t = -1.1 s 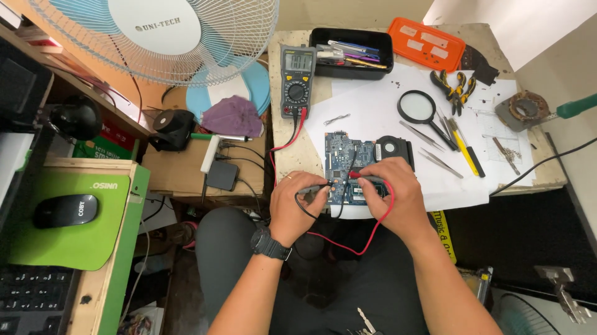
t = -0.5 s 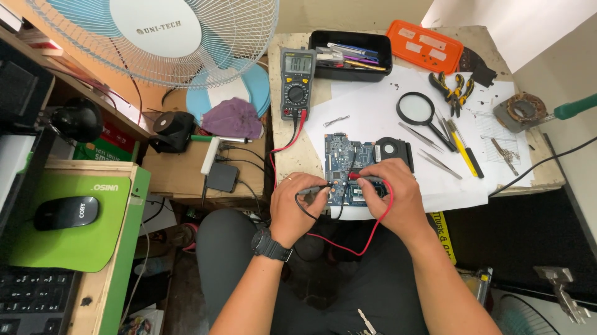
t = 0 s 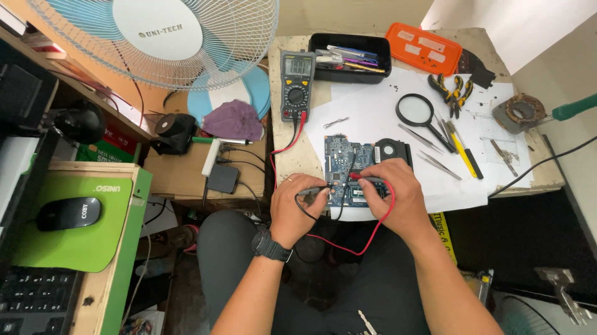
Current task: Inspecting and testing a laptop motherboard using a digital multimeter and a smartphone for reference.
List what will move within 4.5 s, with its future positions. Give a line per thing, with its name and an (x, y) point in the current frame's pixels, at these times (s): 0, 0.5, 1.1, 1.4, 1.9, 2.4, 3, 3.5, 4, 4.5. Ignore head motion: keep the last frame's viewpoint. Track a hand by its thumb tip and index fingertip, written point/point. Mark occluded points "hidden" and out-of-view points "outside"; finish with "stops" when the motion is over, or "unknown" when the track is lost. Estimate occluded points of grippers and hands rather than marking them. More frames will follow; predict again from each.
red multimeter probe: (367, 178) (367, 178) (364, 177) (364, 177) (365, 178) (366, 178) (363, 176) (363, 175) (371, 158) (367, 156)
right hand: (364, 179)/(362, 175) (363, 179)/(361, 174) (361, 179)/(359, 175) (361, 180)/(359, 175) (362, 180)/(360, 176) (362, 180)/(361, 175) (358, 178)/(355, 174) (359, 176)/(356, 172) (368, 159)/(368, 156) (362, 158)/(365, 157)

